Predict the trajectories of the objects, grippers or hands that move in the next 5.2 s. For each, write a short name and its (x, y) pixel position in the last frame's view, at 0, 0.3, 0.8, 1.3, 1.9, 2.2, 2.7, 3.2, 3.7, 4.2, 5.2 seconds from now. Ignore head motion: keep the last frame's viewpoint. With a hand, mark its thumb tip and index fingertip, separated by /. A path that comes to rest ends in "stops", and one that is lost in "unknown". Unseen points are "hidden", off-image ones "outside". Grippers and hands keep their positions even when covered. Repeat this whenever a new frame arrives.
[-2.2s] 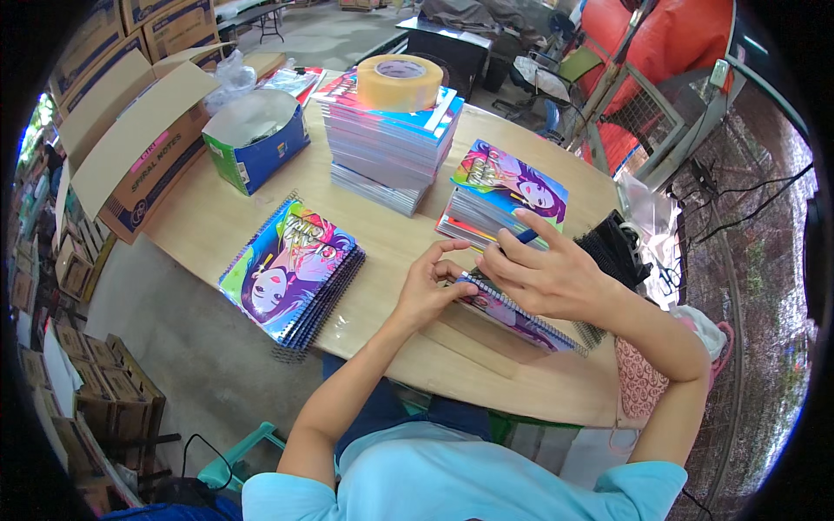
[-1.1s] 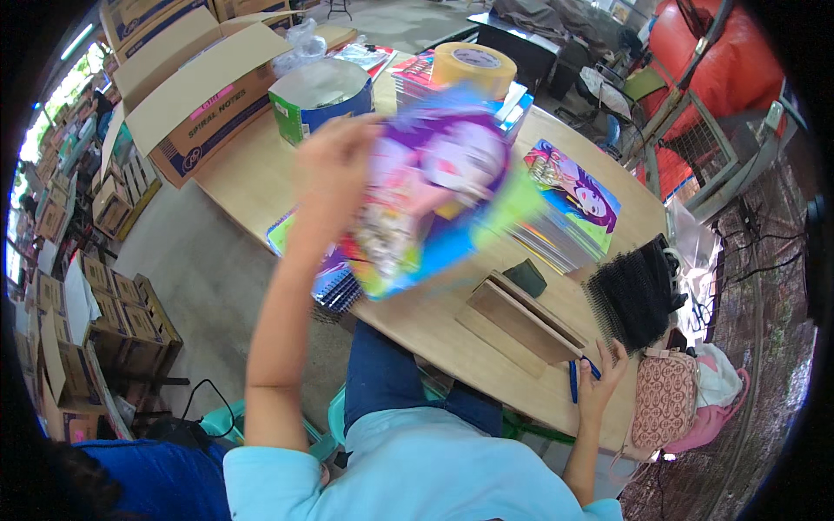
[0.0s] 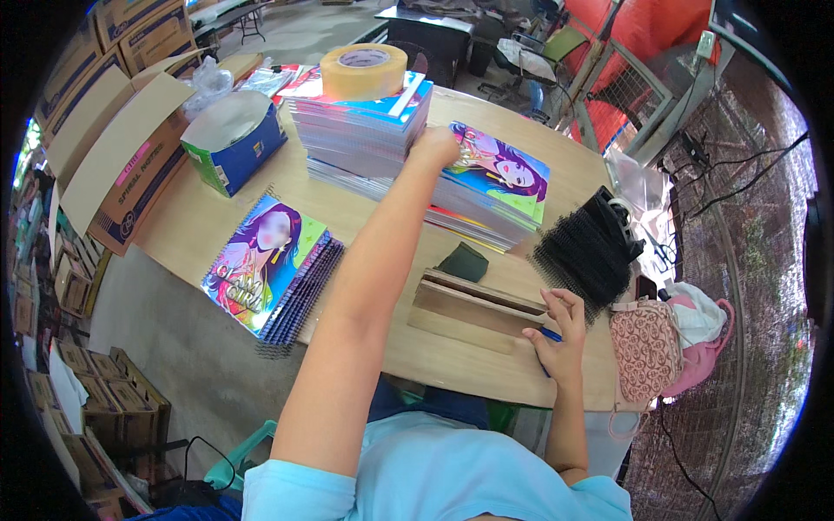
colorful girl-cover notebook: (499, 167) (510, 150) (420, 247) (497, 294) (475, 289) (468, 286) (463, 286) (457, 289) (468, 289) (470, 292) (489, 306)
dark green rubber pad: (463, 263) (463, 263) (463, 263) (463, 263) (463, 263) (463, 263) (463, 263) (463, 263) (516, 259) (562, 292) (518, 293)
black spiral binding coil: hidden hidden hidden hidden (553, 278) (562, 307) (557, 314) (562, 328) (566, 336) (549, 313) (507, 312)
left hand: (449, 151)/(444, 147) (474, 145)/(464, 130) (377, 256)/(366, 230) (442, 298)/(431, 257) (532, 317)/(542, 291) (530, 306)/(533, 301) (530, 308)/(531, 301) (528, 332)/(532, 322) (520, 311)/(520, 294) (498, 304)/(501, 281) (474, 300)/(445, 264)
right hand: (523, 331)/(546, 291) (578, 252)/(624, 227) (470, 259)/(474, 238) (530, 317)/(541, 290) (551, 284)/(551, 271) (554, 311)/(553, 298) (547, 317)/(547, 304) (554, 280)/(546, 254) (512, 287)/(496, 262) (595, 301)/(546, 292) (536, 294)/(505, 282)

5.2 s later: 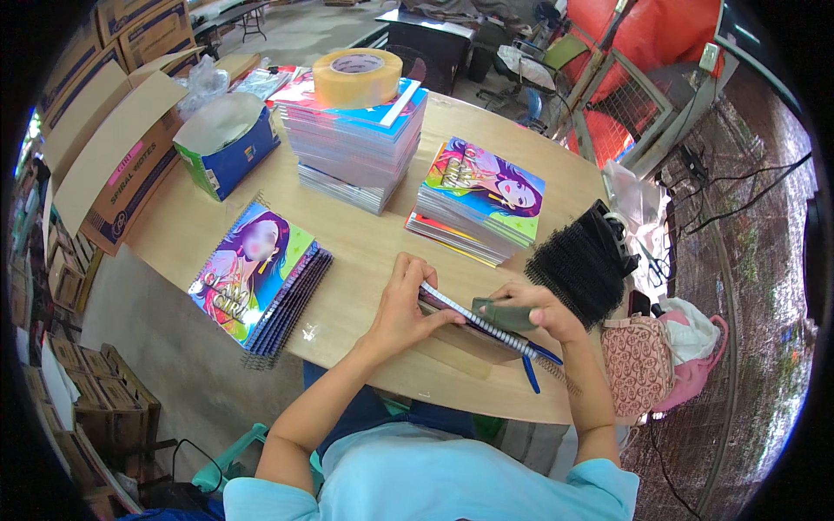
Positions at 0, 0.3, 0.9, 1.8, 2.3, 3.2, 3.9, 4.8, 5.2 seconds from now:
colorful girl-cover notebook: (477, 324) (477, 317) (469, 312) (470, 314) (470, 313) (474, 315) (243, 270) (253, 270) (253, 270)
colorful girl-cover notebook: (485, 184) (485, 184) (485, 184) (485, 184) (485, 184) (485, 184) (485, 184) (487, 178) (470, 226)
blue-handled pliers: (533, 361) (533, 361) (533, 361) (541, 350) (599, 333) (459, 277) (533, 345) (534, 338) (560, 344)
dark green rubber pad: (506, 314) (509, 287) (474, 275) (452, 275) stops
black spiral binding coil: (495, 331) (500, 319) (479, 309) (478, 310) (480, 306) (487, 307) (272, 296) (282, 293) (282, 293)
left hand: (462, 317)/(432, 281) (460, 306)/(428, 269) (415, 292)/(408, 270) (416, 289)/(420, 269) (423, 283)/(428, 270) (438, 284)/(427, 281) (310, 194)/(303, 195) (434, 157)/(429, 152) (379, 222)/(374, 186)
right hand: (525, 314)/(494, 299) (508, 294)/(485, 278) (475, 288)/(463, 271) (530, 354)/(542, 328) (587, 334)/(607, 321) (462, 293)/(470, 271) (515, 354)/(535, 317) (520, 349)/(541, 309) (522, 270)/(545, 239)

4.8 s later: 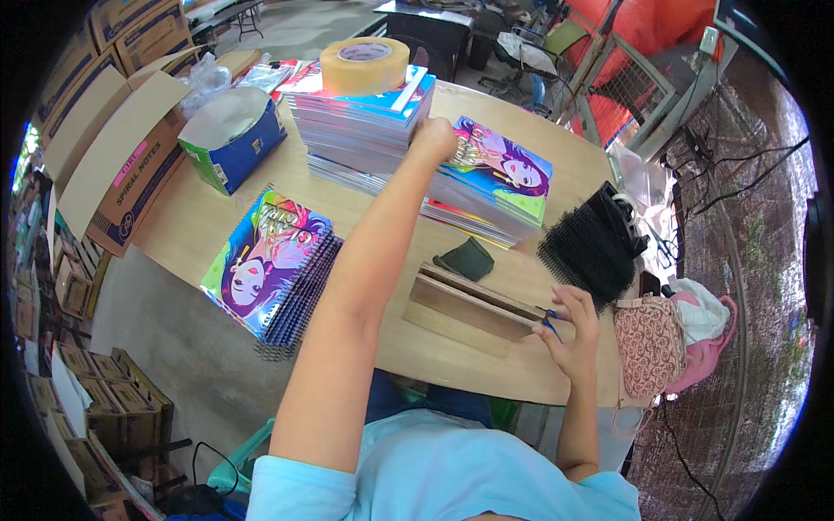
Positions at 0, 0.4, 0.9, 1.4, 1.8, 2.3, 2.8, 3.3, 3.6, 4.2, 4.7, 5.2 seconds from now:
colorful girl-cover notebook: (499, 163) (491, 205) (474, 276) (478, 293) (457, 291) (456, 290) (458, 288) (461, 292) (457, 291) (467, 297) (471, 309) (480, 305)
blue-handled pliers: (551, 319) (571, 323) stops
dark green rubber pad: (465, 259) (465, 259) (465, 259) (465, 259) (465, 259) (465, 259) (465, 259) (465, 259) (461, 269) (527, 306) (547, 299) (497, 273)
black spiral binding coil: hidden hidden hidden (562, 281) (580, 276) (558, 317) (556, 317) (555, 339) (558, 359) (537, 329) (533, 326) (516, 313)
left hand: (447, 143)/(441, 138) (398, 204)/(392, 169) (416, 278)/(409, 240) (436, 293)/(403, 253) (529, 310)/(529, 304) (528, 316)/(530, 309) (531, 317)/(533, 307) (535, 344)/(536, 327) (530, 334)/(532, 317) (501, 321)/(506, 300) (476, 307)/(453, 276) (479, 307)/(464, 262)
right hand: (537, 330)/(557, 290) (540, 250)/(561, 219) (514, 304)/(526, 285) (546, 277)/(554, 270) (578, 286)/(574, 266) (547, 321)/(550, 312) (546, 320)/(549, 314) (524, 270)/(523, 248) (467, 282)/(469, 259) (542, 314)/(521, 299) (527, 303)/(510, 284) (516, 288)/(495, 270)

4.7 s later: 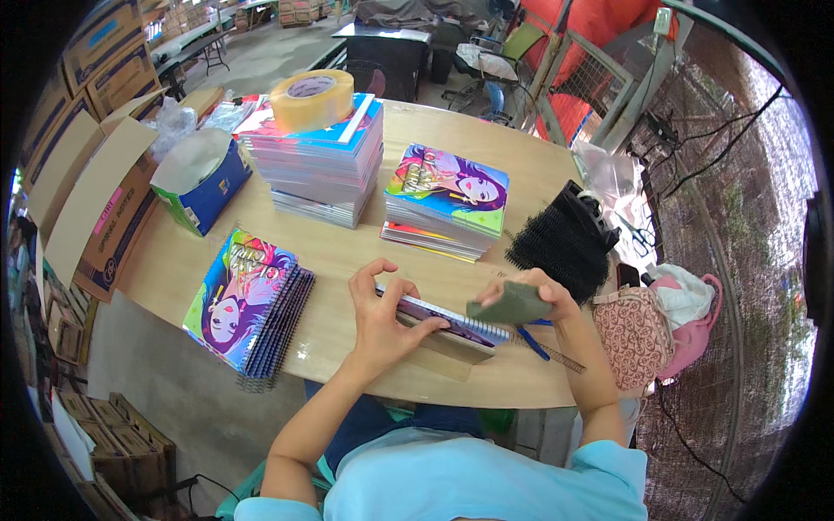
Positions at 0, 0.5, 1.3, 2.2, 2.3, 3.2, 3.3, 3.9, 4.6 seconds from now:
colorful girl-cover notebook: (439, 324) (447, 319) (447, 314) (447, 313) (447, 312) (443, 309) (454, 322) (246, 287) (236, 297)
blue-handled pliers: (530, 337) (530, 337) (530, 337) (533, 328) (542, 293) (401, 276) (494, 274) (517, 313) (517, 313)
dark green rubber pad: (511, 305) (457, 286) (446, 277) (403, 268) stops
wooden slotted notebook stand: (435, 353) (435, 353) (435, 353) (435, 353) (435, 353) (435, 353) (435, 353) (410, 338) (427, 326)
black spiral binding coil: (502, 333) (484, 322) (463, 310) (456, 305) (456, 306) (453, 301) (465, 311) (276, 310) (267, 314)
left hand: (442, 323)/(413, 295) (444, 322)/(421, 280) (386, 293)/(377, 264) (392, 292)/(389, 271) (393, 289)/(387, 264) (392, 288)/(376, 249) (423, 309)/(433, 280) (202, 263)/(202, 260) (411, 172)/(398, 162)
right hand: (492, 312)/(474, 295) (479, 298)/(458, 283) (437, 282)/(427, 271) (531, 329)/(542, 311) (526, 305)/(538, 280) (426, 280)/(426, 265) (494, 280)/(496, 267) (469, 346)/(472, 305) (479, 338)/(482, 302)

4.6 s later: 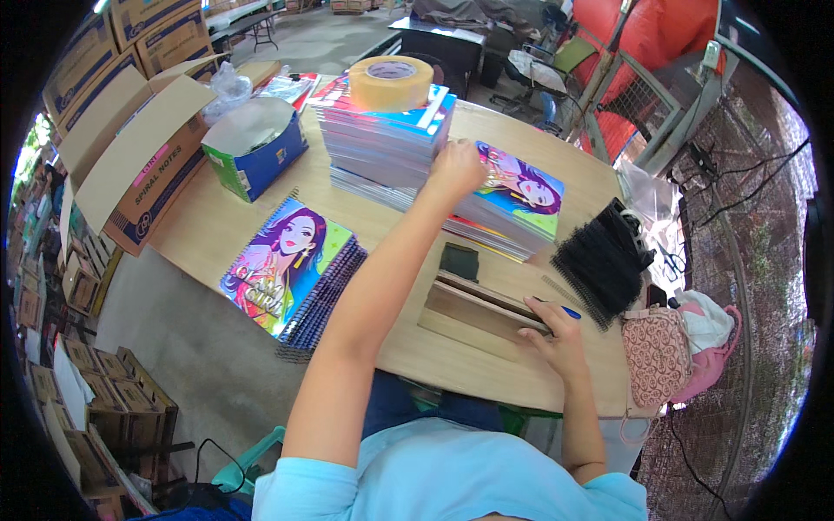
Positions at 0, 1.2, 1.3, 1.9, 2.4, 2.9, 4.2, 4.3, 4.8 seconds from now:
colorful girl-cover notebook: (516, 185) (441, 257) (473, 275) (495, 298) (483, 294) stops
dark green rubber pad: (459, 262) (459, 262) (459, 262) (459, 262) (459, 262) (459, 262) (549, 281) (560, 286) (578, 307)
black spiral binding coil: hidden hidden hidden (569, 291) (573, 320) (564, 319) (586, 345) (581, 345) (589, 353)
left hand: (474, 169)/(462, 158) (400, 264)/(393, 237) (420, 283)/(412, 252) (526, 325)/(539, 296) (544, 317)/(549, 310) (543, 318)/(551, 306) (555, 331)/(562, 318) stops
right hand: (520, 337)/(529, 302) (489, 278)/(495, 261) (512, 297)/(521, 279) (554, 289)/(561, 279) (561, 323)/(561, 309) (556, 323)/(557, 308) (545, 314)/(535, 278) (555, 320)/(548, 283) (574, 320)/(563, 292)

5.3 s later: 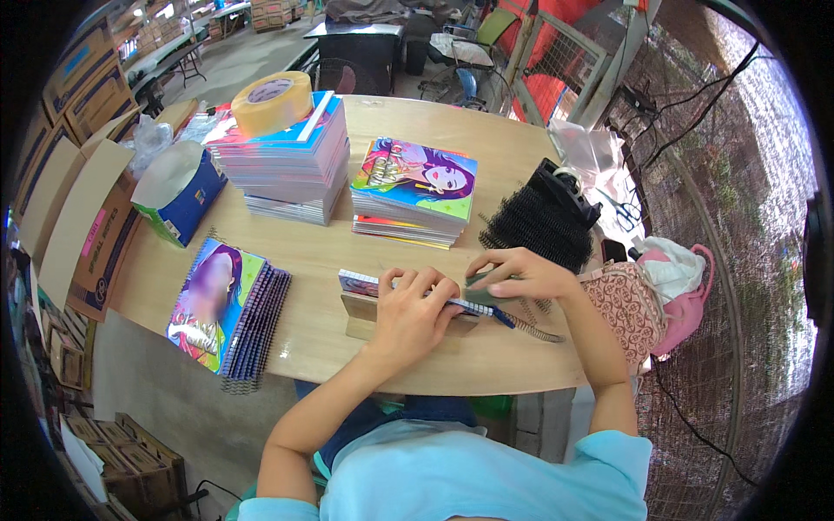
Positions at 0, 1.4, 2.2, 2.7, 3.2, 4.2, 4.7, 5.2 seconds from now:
dark green rubber pad: (489, 288) (475, 270) (424, 264) (418, 262) (399, 272) (406, 247) (403, 249) (428, 241)
black spiral binding coil: (509, 319) (474, 299) (460, 290) (436, 289) (423, 294) (432, 292) (437, 297) (448, 296)
left hand: (455, 308)/(452, 294) (425, 295)/(390, 277) (402, 292)/(378, 273) (365, 283)/(355, 266) (365, 285)/(353, 271) (364, 289)/(356, 276) (372, 293)/(373, 278) (399, 294)/(397, 277)
right hand: (508, 284)/(478, 286) (508, 251)/(462, 267) (432, 254)/(421, 257) (415, 248)/(405, 251) (412, 266)/(397, 271) (473, 221)/(428, 247) (451, 228)/(414, 244) (463, 221)/(426, 227)

